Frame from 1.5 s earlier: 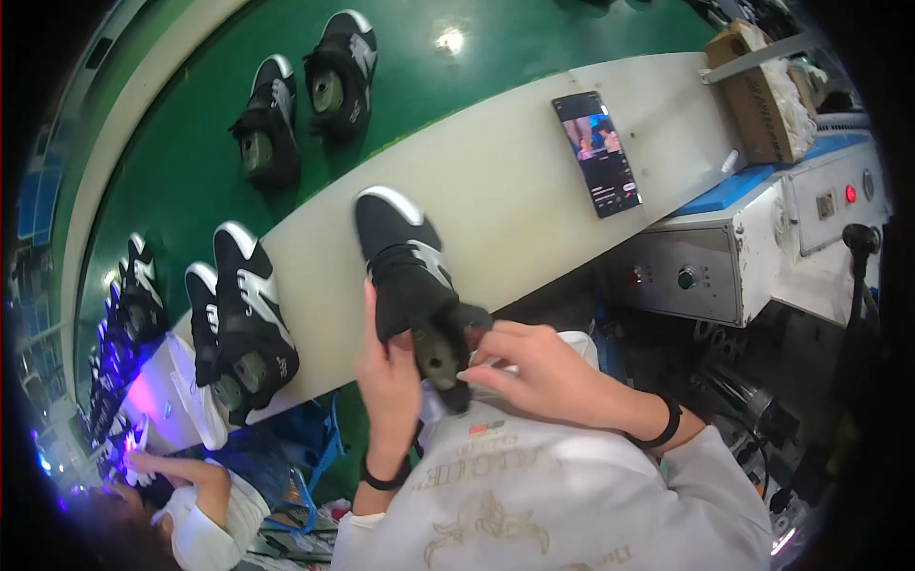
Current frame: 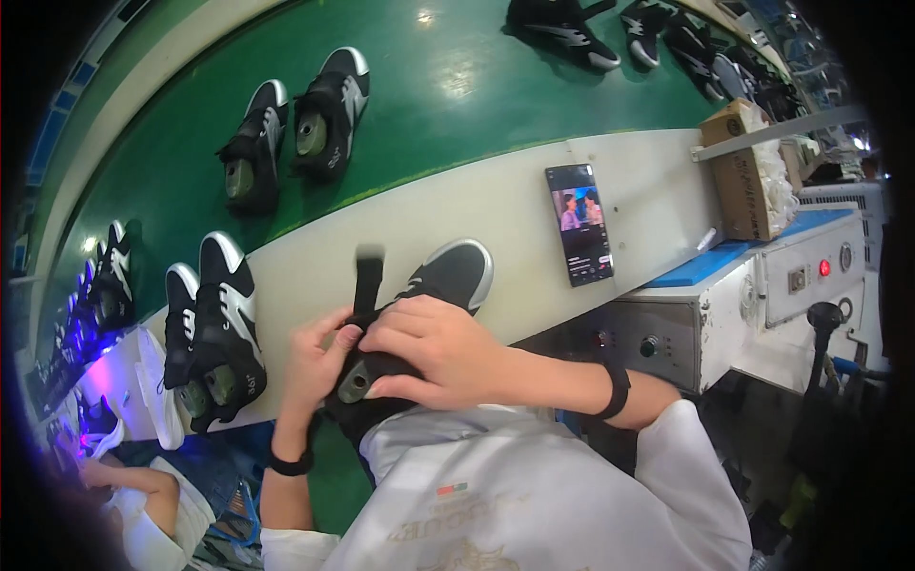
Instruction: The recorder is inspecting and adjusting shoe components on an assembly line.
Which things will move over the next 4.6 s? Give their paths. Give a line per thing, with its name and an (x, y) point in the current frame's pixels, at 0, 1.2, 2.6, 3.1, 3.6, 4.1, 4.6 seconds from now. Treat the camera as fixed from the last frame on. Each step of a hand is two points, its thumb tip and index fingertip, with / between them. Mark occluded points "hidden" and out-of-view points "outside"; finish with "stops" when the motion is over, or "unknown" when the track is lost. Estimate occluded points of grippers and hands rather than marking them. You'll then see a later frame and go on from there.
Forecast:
black and silver sneaker: (415, 328) (398, 316) (278, 321) stops
black and silver sneaker: (560, 31) (560, 31) (532, 27) (444, 288) (441, 332) (445, 316) (445, 316)
left hand: (356, 335)/(355, 315) (365, 358)/(340, 333) (286, 393)/(244, 370) (361, 357)/(343, 309) (389, 323)/(389, 307) (430, 377)/(421, 357) (417, 375)/(408, 361)
right hand: (376, 388)/(372, 350) (361, 282)/(363, 235) (531, 38)/(546, 33) (487, 295)/(428, 259) (474, 337)/(426, 337) (470, 345)/(432, 334) (463, 339)/(438, 322)

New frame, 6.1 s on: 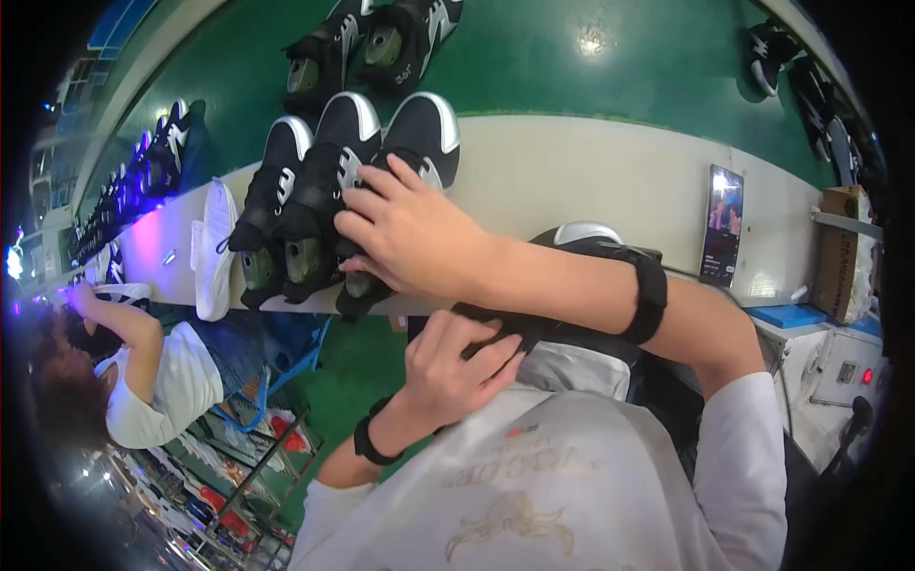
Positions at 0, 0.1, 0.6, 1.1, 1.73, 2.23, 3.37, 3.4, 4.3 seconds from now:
black and silver sneaker: (405, 178) (413, 178) (591, 32) (562, 36) stops
black and silver sneaker: (522, 307) (511, 306) (454, 162) (446, 37) stops
black and silver sneaker: (768, 57) (768, 57) (768, 57) (761, 48) (719, 76) (573, 263) (574, 274) (574, 274) (601, 269)
left hand: (507, 356)/(509, 342) (493, 366)/(493, 355) (462, 197)/(437, 180) (495, 281)/(494, 200) (497, 287)/(490, 207) (491, 238)/(496, 204) (493, 362)/(524, 366) (491, 363)/(523, 368) (556, 296)/(561, 272)
right hand: (350, 266)/(356, 224) (369, 250)/(371, 218) (577, 8)/(572, 1) (728, 61)/(762, 80) (699, 67)/(714, 65) (622, 276)/(589, 211) (578, 306)/(576, 279) (576, 302)/(578, 280) (630, 342)/(629, 325)

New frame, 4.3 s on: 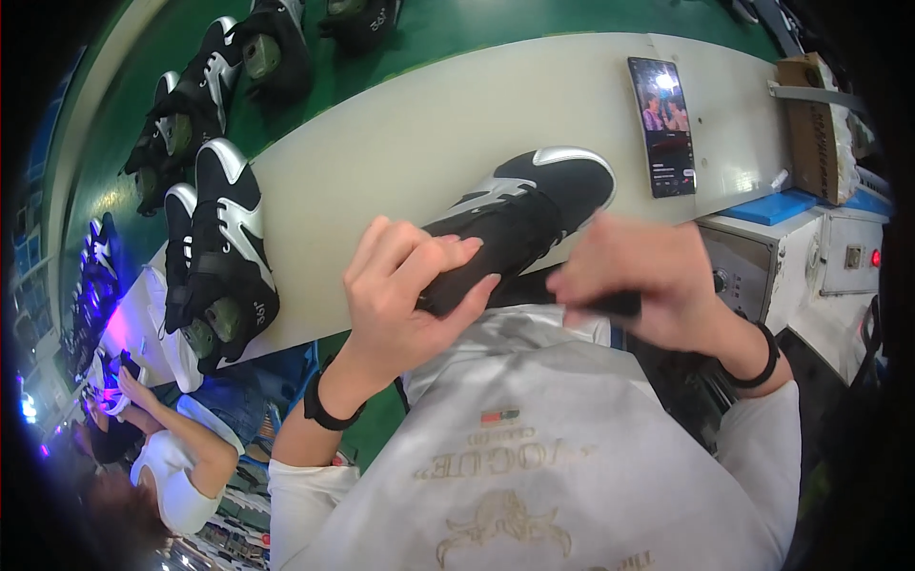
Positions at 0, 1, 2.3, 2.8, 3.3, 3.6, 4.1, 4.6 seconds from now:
black and silver sneaker: (232, 246) (230, 234) outside outside stops
black and silver sneaker: (512, 228) (391, 299) outside (359, 0) stops
left hand: (473, 273)/(462, 249) (394, 350)/(363, 337) outside (721, 407)/(780, 368) (424, 448)/(461, 385) (367, 267)/(346, 221) (357, 277)/(333, 233) (363, 270)/(341, 228)
right hand: (570, 307)/(557, 293) (216, 310)/(206, 262) outside (597, 31)/(590, 23) (636, 40)/(650, 52) outside outside outside

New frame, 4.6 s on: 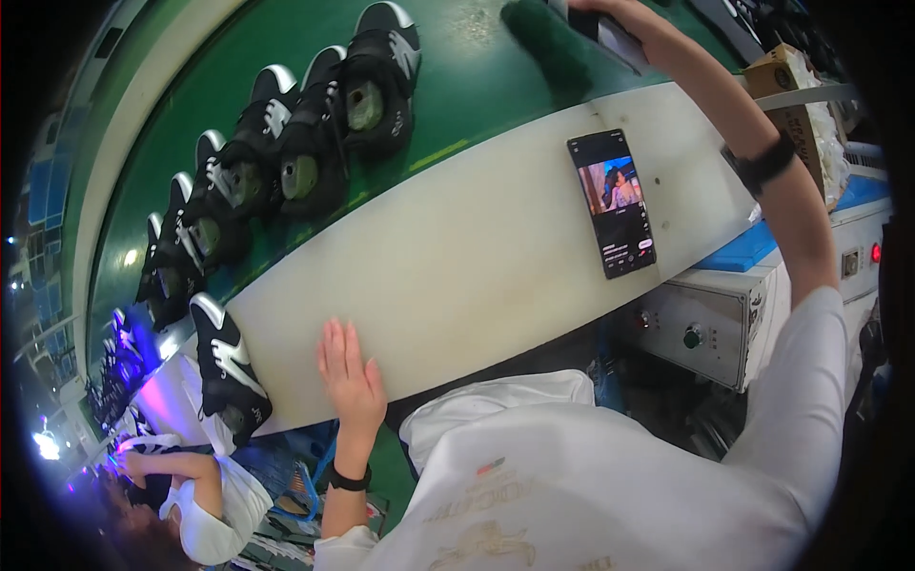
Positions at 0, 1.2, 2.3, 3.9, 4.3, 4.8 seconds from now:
black and silver sneaker: (600, 29) (427, 345) (427, 342) (449, 328) (297, 356) (294, 363)
left hand: (369, 359)/(348, 325) (400, 360)/(397, 351) (411, 434)/(415, 416) (421, 375)/(405, 365) (282, 407)/(269, 405) (281, 414)/(266, 411)
right hand: (580, 5)/(586, 17) (498, 325)/(422, 306) (459, 354)/(408, 341) (388, 308)/(396, 299) (590, 5)/outside outside

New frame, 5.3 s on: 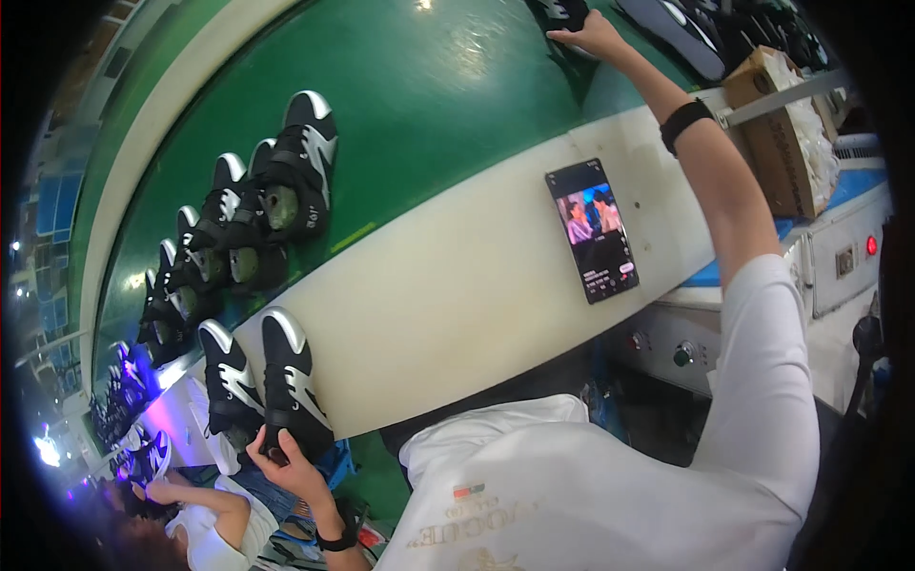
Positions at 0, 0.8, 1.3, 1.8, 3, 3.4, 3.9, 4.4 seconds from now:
black and silver sneaker: (292, 385) (271, 378) stops
black and silver sneaker: (560, 17) (413, 300) (381, 415) (369, 413) (367, 411) (382, 407) (374, 426) (365, 439)
left hand: (279, 432)/(265, 430) (247, 421)/(219, 422) (407, 409)/(406, 358) (376, 440)/(375, 430) (404, 410)/(386, 411) (422, 413)/(400, 415) (418, 424)/(395, 402) (422, 438)/(374, 407)
right hand: (549, 37)/(581, 26) (518, 303)/(464, 247) (469, 378)/(403, 373) (444, 406)/(395, 383) (467, 406)/(423, 361) (378, 353)/(387, 351) (359, 335)/(368, 326) (232, 428)/(221, 396)

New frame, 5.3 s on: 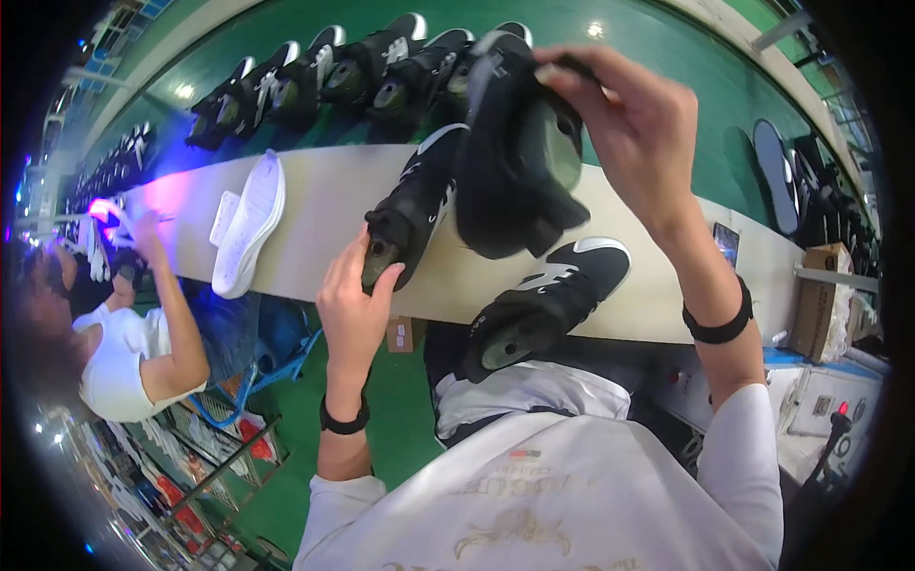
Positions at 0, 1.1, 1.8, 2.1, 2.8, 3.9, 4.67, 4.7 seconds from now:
black and silver sneaker: (518, 150) (602, 85) stops
black and silver sneaker: (415, 207) (571, 76) stops
black and silver sneaker: (548, 307) (576, 284) (498, 231) (425, 253) (511, 106) (574, 107) stops
black and silver sneaker: (776, 174) (776, 174) (763, 169) (758, 167) (722, 135) (608, 284) (596, 285) (596, 285)
left hand: (395, 268)/(362, 229) (528, 359)/(545, 321) (465, 265)/(464, 229) (405, 280)/(396, 246) (503, 95)/(501, 69) (550, 292)/(547, 267) (562, 278)/(561, 258) (563, 279)/(562, 258)
right hand: (544, 77)/(547, 59) (752, 142)/(767, 142) (785, 195)/(784, 210) (787, 195)/(774, 201) (729, 164)/(745, 153) (604, 317)/(640, 257) (631, 299)/(630, 281) (627, 301)/(628, 288)

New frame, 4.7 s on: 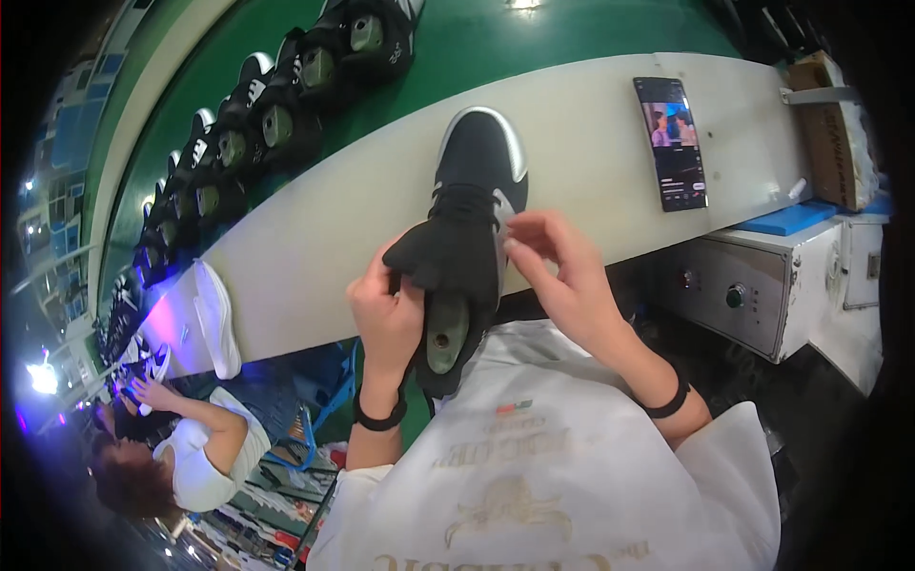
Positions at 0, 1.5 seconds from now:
black and silver sneaker: (462, 246) (481, 244)
left hand: (417, 260)/(411, 235) (434, 260)/(436, 228)
right hand: (509, 247)/(512, 227) (499, 312)/(528, 329)

